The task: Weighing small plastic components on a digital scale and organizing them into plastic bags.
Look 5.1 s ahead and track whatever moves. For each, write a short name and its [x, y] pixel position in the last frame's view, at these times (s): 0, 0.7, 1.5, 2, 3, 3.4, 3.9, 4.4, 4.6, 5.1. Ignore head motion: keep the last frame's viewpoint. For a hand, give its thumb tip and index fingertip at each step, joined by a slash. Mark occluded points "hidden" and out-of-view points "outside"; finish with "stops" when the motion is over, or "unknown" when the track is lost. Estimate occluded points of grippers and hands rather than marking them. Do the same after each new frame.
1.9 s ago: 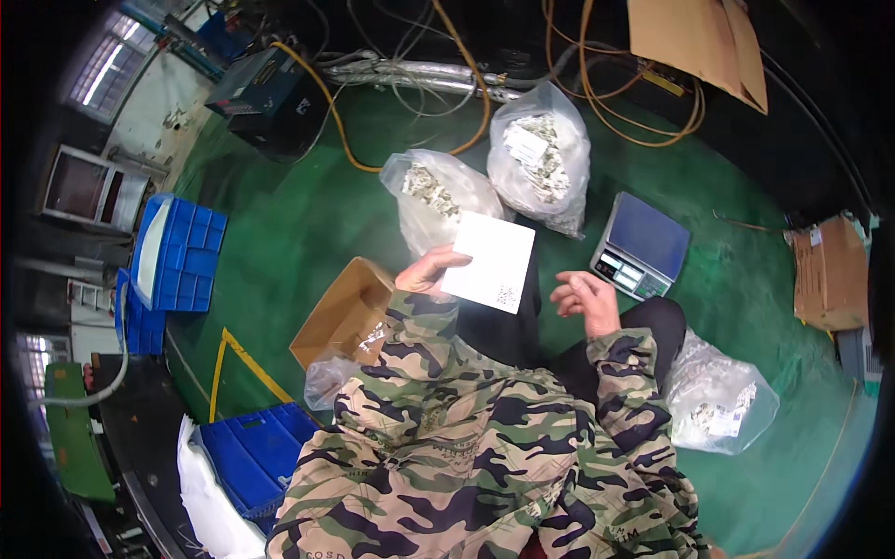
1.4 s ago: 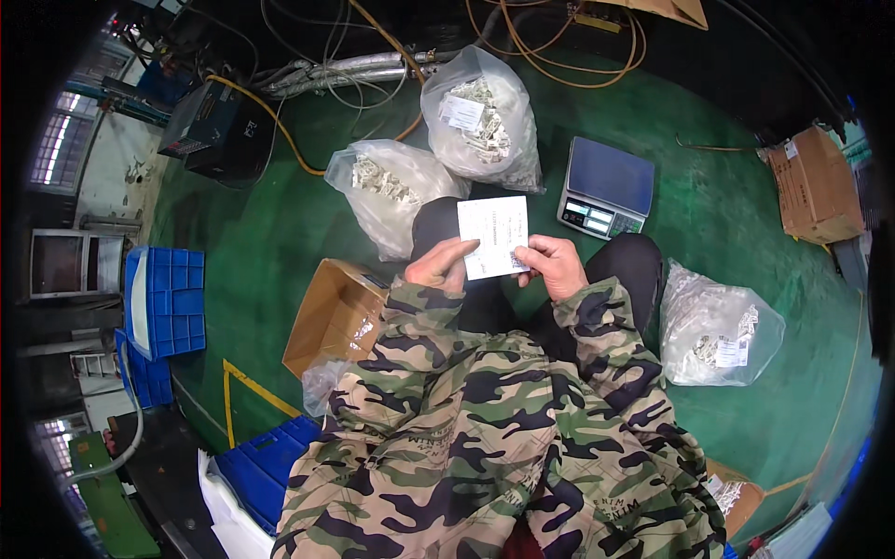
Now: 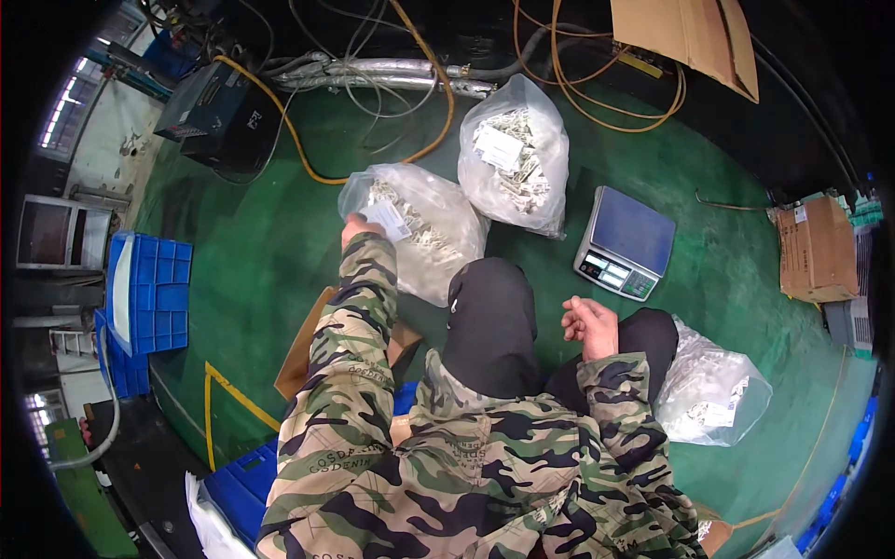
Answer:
yellow tape roll with orange dispenser: hidden hidden [357, 494] [373, 489] [389, 474] [355, 458] [281, 446] [368, 244] [458, 212] [628, 195]
left hand: [369, 226]/[362, 220] [356, 292]/[351, 288] [411, 453]/[396, 444] [378, 479]/[381, 480] [396, 468]/[394, 467] [363, 447]/[359, 443] [332, 377]/[332, 367] [380, 282]/[393, 275] [449, 246]/[470, 241] [595, 235]/[614, 236]
right hand: [576, 297]/[567, 306] [573, 291]/[566, 299] [598, 271]/[595, 279] [590, 266]/[590, 274] [580, 301]/[583, 306] [563, 310]/[564, 314] [703, 368]/[699, 362] [652, 421]/[642, 417] [650, 445]/[641, 442] [679, 353]/[668, 349]

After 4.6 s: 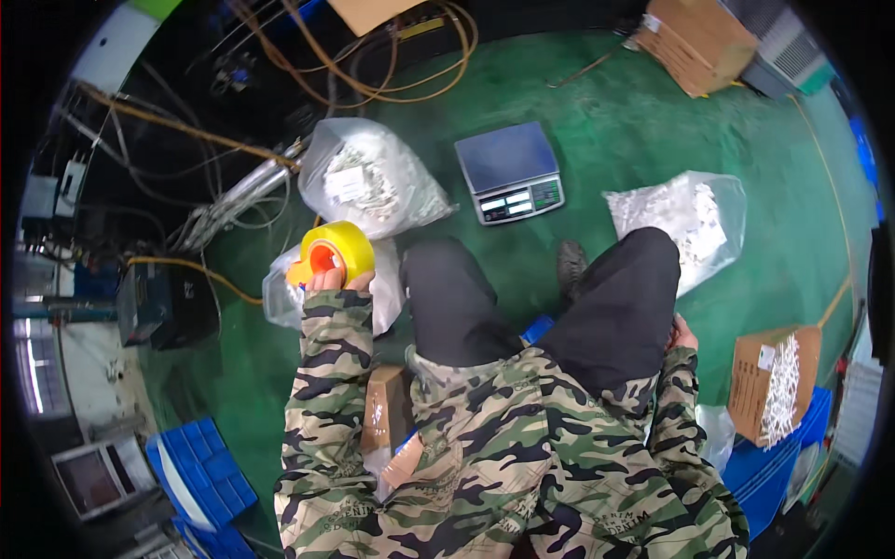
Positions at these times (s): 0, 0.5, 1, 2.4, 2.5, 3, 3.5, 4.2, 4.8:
yellow tape roll with orange dispenser: [333, 256] [446, 133] [487, 137] [483, 160] stops
clear plastic bag of white parts: [688, 226] [688, 226] [688, 226] [688, 226] [688, 226] [688, 226] [699, 233] [696, 247] [697, 252]
left hand: [357, 284]/[367, 268] [454, 186]/[470, 174] [492, 177]/[501, 174] [489, 194]/[493, 193] [488, 194]/[493, 193] [488, 193]/[488, 188] [574, 226]/[572, 215] [611, 199]/[604, 194] [659, 254]/[645, 223]
right hand: [676, 313]/[667, 316] [639, 218]/[628, 221] [546, 172]/[554, 180] [538, 175]/[548, 186] [537, 179]/[546, 184] [593, 209]/[596, 216] [689, 273]/[694, 286] [713, 282]/[707, 289] [702, 275]/[710, 284]

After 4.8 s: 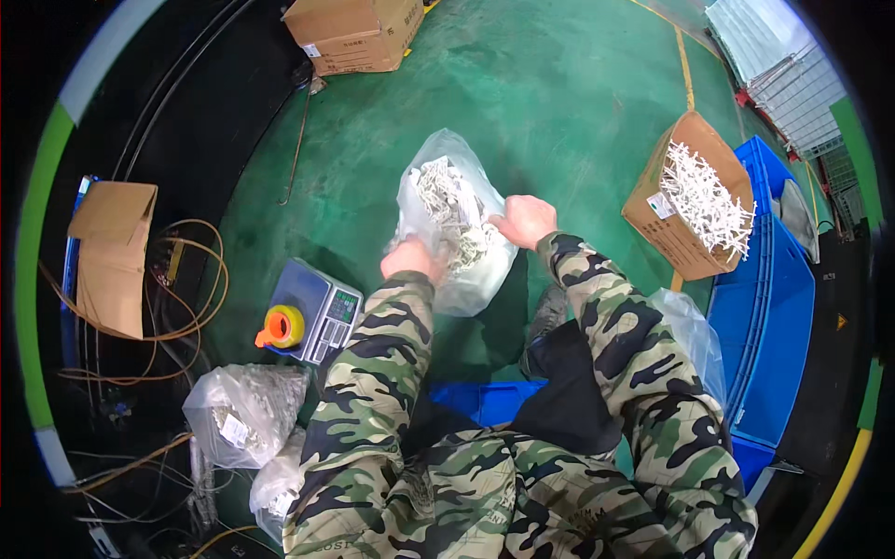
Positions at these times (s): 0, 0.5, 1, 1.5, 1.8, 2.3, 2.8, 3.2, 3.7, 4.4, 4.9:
clear plastic bag of white parts: [450, 224] [458, 222] [476, 263] [479, 278] [473, 282] [491, 273] [478, 259] [461, 262] stops
left hand: [446, 252]/[413, 243] [386, 252]/[381, 260] [382, 300]/[381, 311] [397, 340]/[390, 346] [409, 326]/[376, 302] [449, 239]/[445, 238] [460, 275]/[457, 274] [448, 266]/[448, 263] [468, 296]/[461, 282] [468, 312]/[460, 273] [469, 314]/[461, 274]
right hand: [494, 219]/[515, 213] [541, 198]/[551, 205] [564, 196]/[573, 207] [553, 222]/[568, 231] [544, 228]/[555, 219] [514, 325]/[518, 322] [484, 285]/[487, 284] [463, 254]/[475, 251] [475, 256]/[479, 253] [506, 256]/[509, 249] [519, 236]/[533, 216]

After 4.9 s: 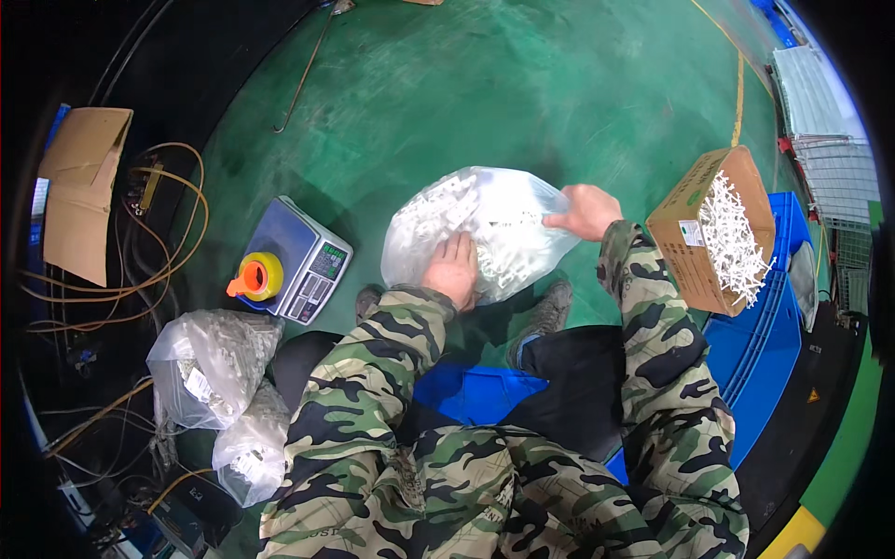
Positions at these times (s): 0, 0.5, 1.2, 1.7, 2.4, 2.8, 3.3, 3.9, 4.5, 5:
yellow tape roll with orange dispenser: [257, 277] [257, 277] [257, 277] [257, 277] [262, 270] [357, 282] [577, 283] [677, 238] [617, 289] [612, 266]
clear plastic bag of white parts: [477, 233] [479, 220] [471, 219] [473, 214] [473, 214] [473, 214] [473, 214] [493, 212] [457, 217] [483, 221]
left hand: [469, 286]/[468, 240] [481, 274]/[476, 227] [501, 257]/[484, 226] [251, 284]/[242, 316] [259, 274]/[248, 286] [346, 254]/[316, 212] [543, 281]/[517, 230] [580, 289]/[565, 235] [449, 224]/[445, 210] [455, 190]/[444, 194]
right hand: [549, 219]/[569, 196] [579, 168]/[586, 167] [593, 130]/[607, 120] [589, 203]/[591, 197] [484, 224]/[491, 210] [390, 327]/[404, 264] [563, 294]/[575, 251] [681, 235]/[671, 221] [601, 291]/[620, 284] [600, 271]/[613, 262]

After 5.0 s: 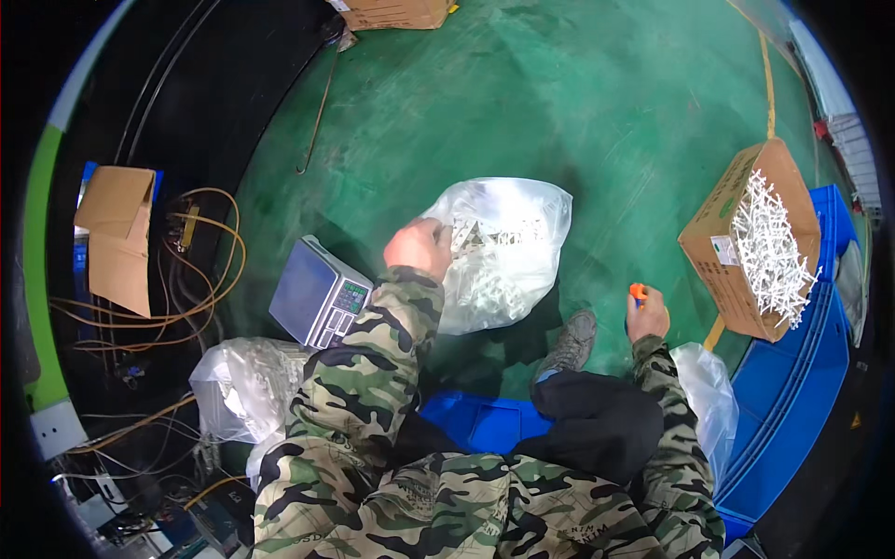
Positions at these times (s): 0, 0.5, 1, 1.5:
left hand: [449, 229]/[439, 234] [448, 222]/[443, 219] [472, 267]/[476, 257] [480, 278]/[476, 261]
right hand: [627, 298]/[642, 287] [517, 251]/[524, 242] [505, 242]/[510, 239] [501, 243]/[510, 236]

